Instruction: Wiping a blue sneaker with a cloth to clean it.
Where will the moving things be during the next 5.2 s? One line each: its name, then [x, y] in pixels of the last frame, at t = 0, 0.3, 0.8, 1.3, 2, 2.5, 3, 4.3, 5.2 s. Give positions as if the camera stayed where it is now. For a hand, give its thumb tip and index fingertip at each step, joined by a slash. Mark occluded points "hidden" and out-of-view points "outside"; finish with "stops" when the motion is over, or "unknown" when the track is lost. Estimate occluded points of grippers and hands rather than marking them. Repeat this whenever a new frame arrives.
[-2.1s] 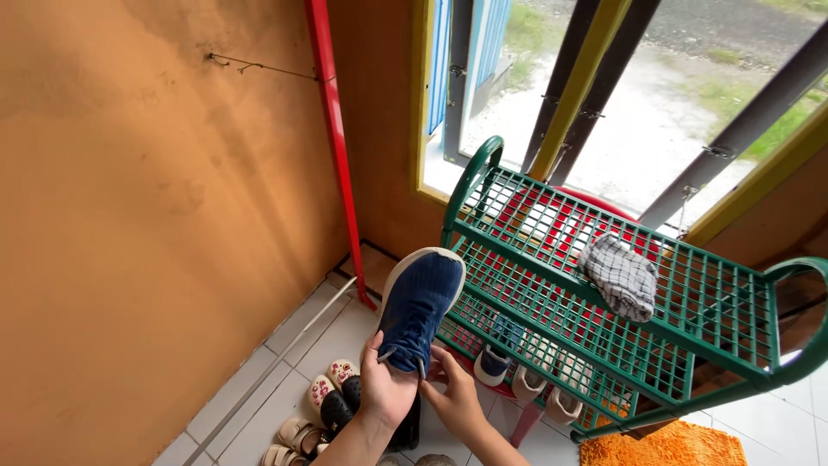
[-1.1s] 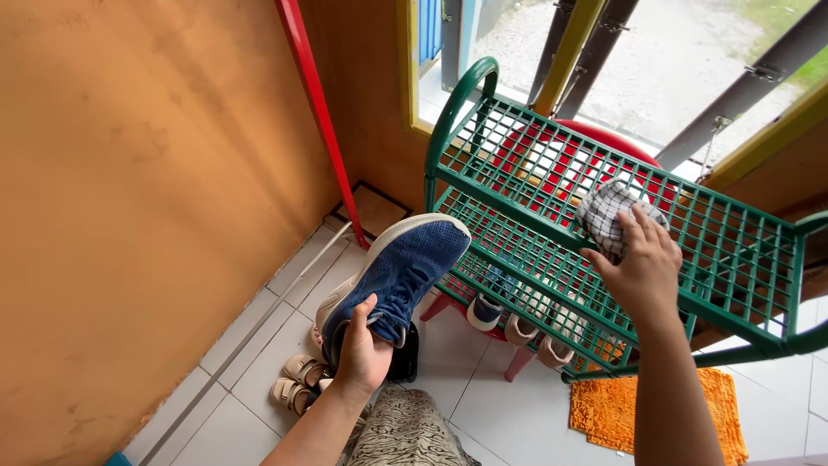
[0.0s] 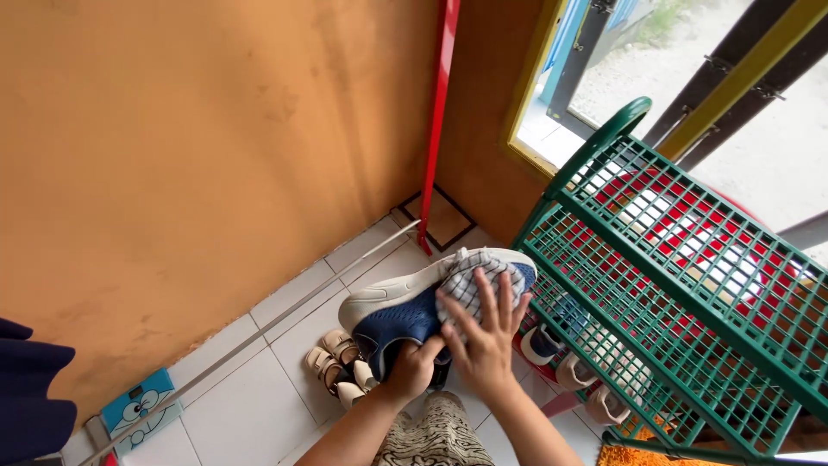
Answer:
blue sneaker with white sole: [424, 304] [402, 309] [388, 308] [382, 299] [392, 303] [378, 297] [383, 294] [406, 292] [418, 281]
white checkered cloth: [479, 281] [479, 262] [445, 262] [450, 255] [396, 297] [460, 257] [468, 258] [455, 266] [493, 250]
left hand: [442, 338]/[453, 339] [437, 334]/[445, 326] [418, 325]/[412, 337] [410, 321]/[406, 335] [427, 328]/[430, 319] [408, 315]/[416, 324] [415, 318]/[418, 321] [422, 318]/[425, 307] [388, 288]/[416, 279]
right hand: [443, 323]/[438, 295] [477, 282]/[468, 266] [465, 291]/[439, 271] [469, 279]/[443, 264] [428, 317]/[390, 313] [472, 288]/[453, 266] [475, 286]/[458, 266] [456, 300]/[441, 277] [490, 280]/[472, 256]

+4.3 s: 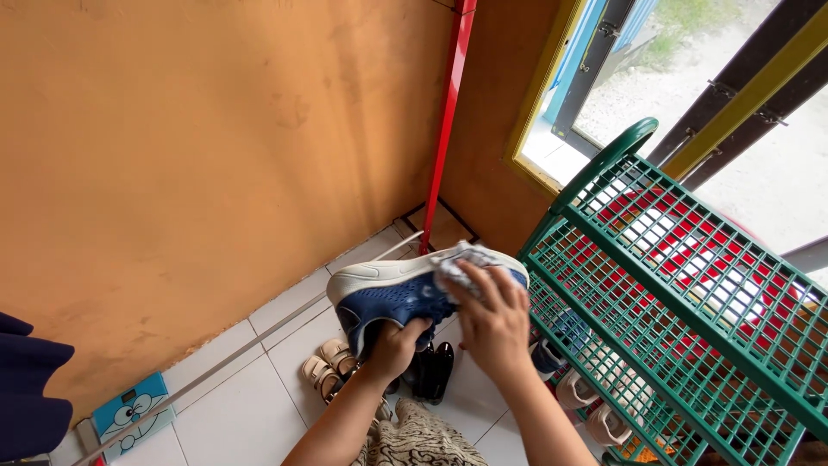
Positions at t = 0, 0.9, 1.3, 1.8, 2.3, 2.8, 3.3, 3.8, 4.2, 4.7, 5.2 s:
blue sneaker with white sole: [411, 293] [424, 282] [420, 271] [424, 274] [419, 266] [409, 265] [427, 274] [434, 277] [460, 288] [486, 305] [502, 314]
white checkered cloth: [462, 265] [500, 251] [435, 313] [459, 250] [437, 280] [426, 286] [452, 269] [444, 318] [478, 317] [509, 319] [537, 323]
left hand: [426, 319]/[429, 309] [394, 287]/[422, 280] [361, 284]/[399, 269] [388, 292]/[423, 274] [376, 281]/[419, 265] [367, 277]/[411, 265] [393, 278]/[432, 267] [393, 288]/[435, 281] [423, 294]/[460, 286] [453, 307]/[486, 302] [472, 319]/[498, 306]
right hand: [461, 301]/[448, 278] [494, 283]/[479, 258] [438, 345]/[422, 322] [466, 287]/[450, 256] [447, 302]/[435, 277] [430, 318]/[419, 288] [463, 283]/[455, 257] [449, 348]/[440, 316] [483, 329]/[479, 305] [512, 345]/[507, 318] [541, 326]/[543, 304]

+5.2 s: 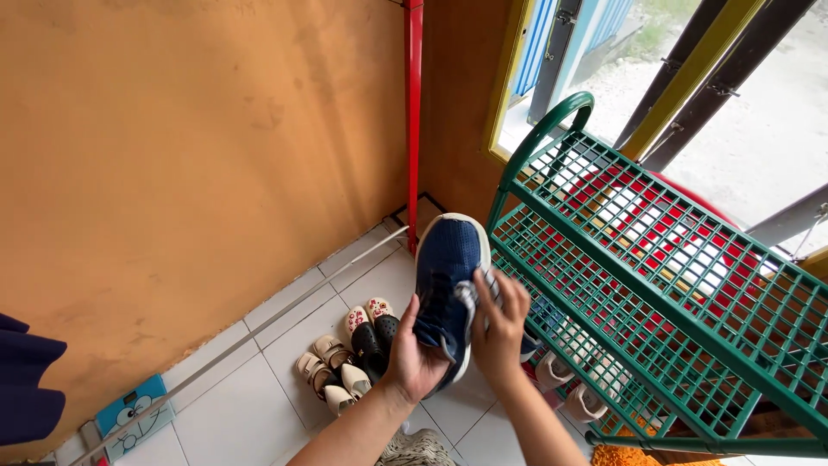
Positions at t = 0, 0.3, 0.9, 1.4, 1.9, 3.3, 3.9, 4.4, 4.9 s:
blue sneaker with white sole: [448, 290] [445, 307] [426, 299] [428, 307] [435, 281] [386, 271] [372, 268] [387, 276] [353, 263]
white checkered cloth: [476, 295] [480, 269] [454, 357] [456, 375] [442, 351] [391, 258] [403, 294] [392, 285] [399, 349]
left hand: [416, 295]/[446, 283] [418, 311]/[454, 302] [382, 319]/[421, 297] [393, 327]/[432, 306] [378, 334]/[397, 321] [367, 288]/[370, 270] [345, 287]/[352, 271] [363, 302]/[367, 287] [331, 293]/[337, 281]
right hand: [483, 299]/[478, 276] [486, 285]/[475, 263] [439, 373]/[449, 342] [434, 375]/[447, 337] [450, 324]/[451, 305] [388, 290]/[373, 265] [417, 317]/[403, 297] [398, 312]/[380, 286] [414, 371]/[391, 350]

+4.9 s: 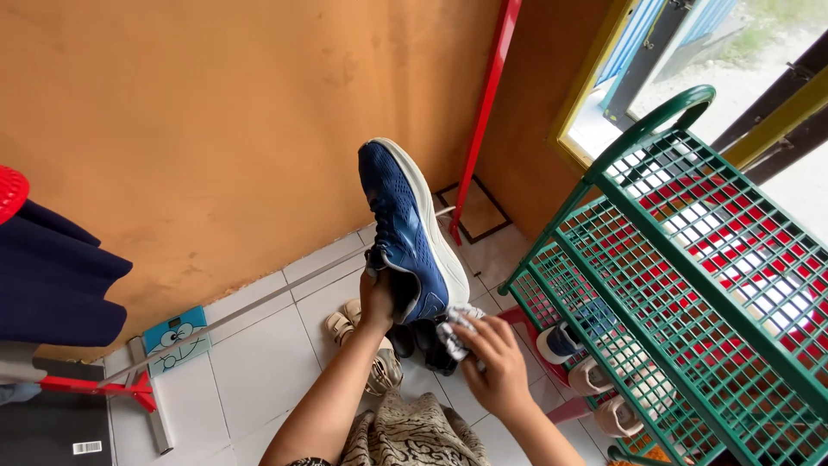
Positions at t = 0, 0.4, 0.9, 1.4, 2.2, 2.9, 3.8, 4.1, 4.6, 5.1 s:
blue sneaker with white sole: [411, 236] [438, 261] [403, 240] [401, 230] [413, 234] [420, 240] [404, 230] [419, 239] [390, 232] [413, 229]
white checkered cloth: [459, 329] [466, 204] [426, 275] [442, 267] [426, 274] [438, 228] [430, 298] [454, 260] [429, 296] [448, 289]
left hand: [386, 261]/[392, 250] [415, 286]/[422, 274] [389, 270]/[391, 267] [384, 260]/[382, 242] [390, 263]/[394, 240] [393, 262]/[398, 239] [379, 255]/[379, 233] [396, 269]/[400, 242] [375, 264]/[383, 255] [399, 262]/[396, 237]
right hand: [470, 353]/[453, 329] [472, 230]/[451, 196] [426, 300]/[411, 275] [449, 297]/[428, 271] [426, 299]/[414, 270] [445, 257]/[427, 224] [407, 314]/[429, 293] [443, 284]/[450, 257] [414, 318]/[415, 289] [426, 320]/[422, 302]

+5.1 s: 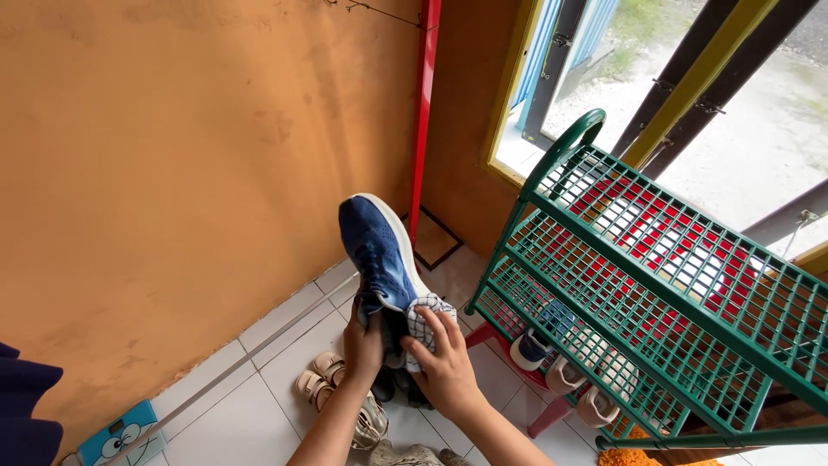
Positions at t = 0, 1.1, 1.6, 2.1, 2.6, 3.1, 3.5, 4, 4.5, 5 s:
blue sneaker with white sole: [383, 272] [354, 290] [368, 281] [335, 290] [393, 278] [367, 279] [345, 282] [356, 296] [401, 306] [407, 336]
white checkered cloth: [428, 324] [410, 388] [379, 289] [396, 362] [402, 287] [401, 342] [432, 350] [401, 365] [445, 329] [456, 255]
left hand: [375, 307]/[366, 282] [337, 313]/[349, 293] [372, 328]/[375, 309] [311, 310]/[329, 293] [392, 334]/[378, 294] [352, 316]/[368, 303] [314, 302]/[343, 277] [326, 313]/[357, 289] [352, 310]/[373, 312] [345, 321]/[368, 325]
right hand: [413, 360]/[406, 342] [398, 412]/[406, 373] [354, 325]/[357, 283] [396, 398]/[375, 372] [385, 332]/[380, 291] [395, 381]/[375, 348] [431, 383]/[419, 356] [391, 402]/[389, 367] [438, 339]/[445, 294] [454, 279]/[452, 243]

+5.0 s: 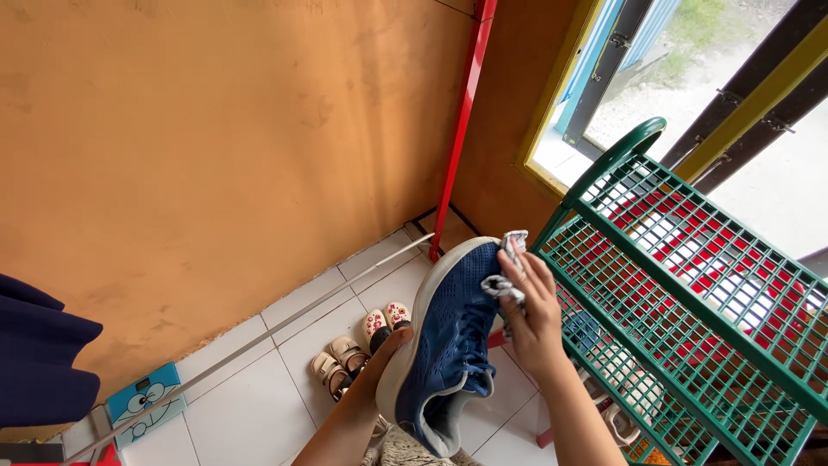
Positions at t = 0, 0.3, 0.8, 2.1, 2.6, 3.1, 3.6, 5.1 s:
blue sneaker with white sole: [442, 343] [436, 343] [447, 364] [439, 335] [468, 332] [495, 349] [500, 356] [509, 372]
white checkered cloth: [508, 269] [466, 309] [505, 285] [496, 378] [515, 376] [514, 388] [512, 398] hidden
left hand: [381, 319]/[403, 326] [401, 321]/[423, 329] [407, 345]/[428, 341] [405, 334]/[433, 334] [431, 331]/[454, 339] [471, 340]/[474, 320] [471, 355]/[476, 342] [480, 425]/[487, 407]
right hand: [503, 294]/[505, 255] [458, 347]/[444, 313] [499, 313]/[483, 283] [483, 364]/[479, 365] [498, 370]/[509, 333] [513, 363]/[513, 352] [502, 383]/[515, 367] [495, 429]/[507, 404]

